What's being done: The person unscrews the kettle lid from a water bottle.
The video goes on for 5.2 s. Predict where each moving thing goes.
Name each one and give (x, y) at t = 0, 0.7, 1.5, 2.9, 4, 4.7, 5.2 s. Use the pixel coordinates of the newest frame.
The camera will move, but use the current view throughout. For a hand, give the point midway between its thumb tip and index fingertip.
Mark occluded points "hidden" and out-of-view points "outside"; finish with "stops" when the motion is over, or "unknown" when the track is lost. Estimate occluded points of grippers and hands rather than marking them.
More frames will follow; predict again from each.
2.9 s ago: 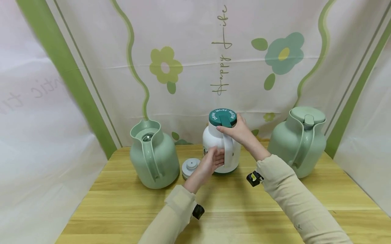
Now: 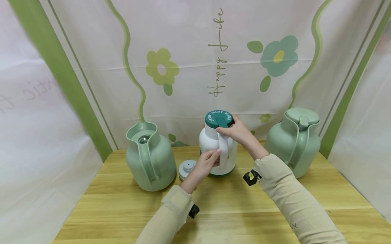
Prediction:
right hand: (225, 121) (226, 121) (227, 120) (234, 119) (236, 114) (231, 113) (227, 114)

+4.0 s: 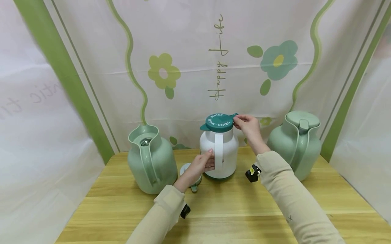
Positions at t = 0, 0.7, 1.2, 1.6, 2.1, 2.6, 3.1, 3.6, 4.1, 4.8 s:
right hand: (236, 117) (232, 116) (228, 117) (225, 121) stops

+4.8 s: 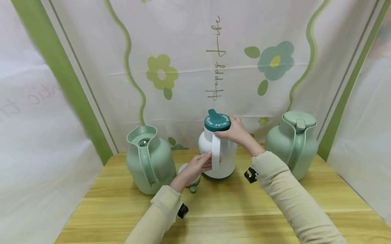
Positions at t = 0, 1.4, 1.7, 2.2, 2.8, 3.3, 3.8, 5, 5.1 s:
right hand: (223, 123) (231, 124) (231, 124) (225, 124) (224, 123) (227, 123) (230, 123) (223, 124) (223, 124)

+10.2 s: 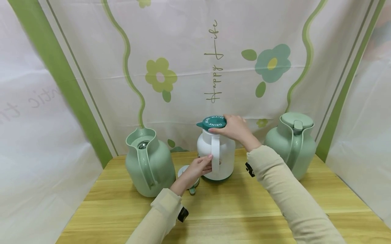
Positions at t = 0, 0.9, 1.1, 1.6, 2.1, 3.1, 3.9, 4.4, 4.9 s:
left hand: (216, 158) (216, 157) (216, 157) (217, 157) (217, 157) (219, 159) (208, 157) stops

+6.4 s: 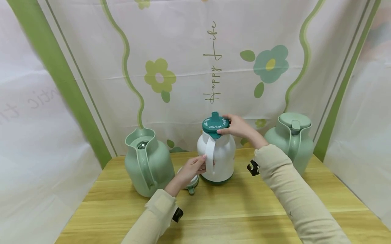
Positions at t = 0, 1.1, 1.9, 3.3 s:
dark teal kettle lid: (216, 125) (214, 124) (213, 123) (225, 109)
right hand: (221, 123) (212, 125) (213, 123) (229, 110)

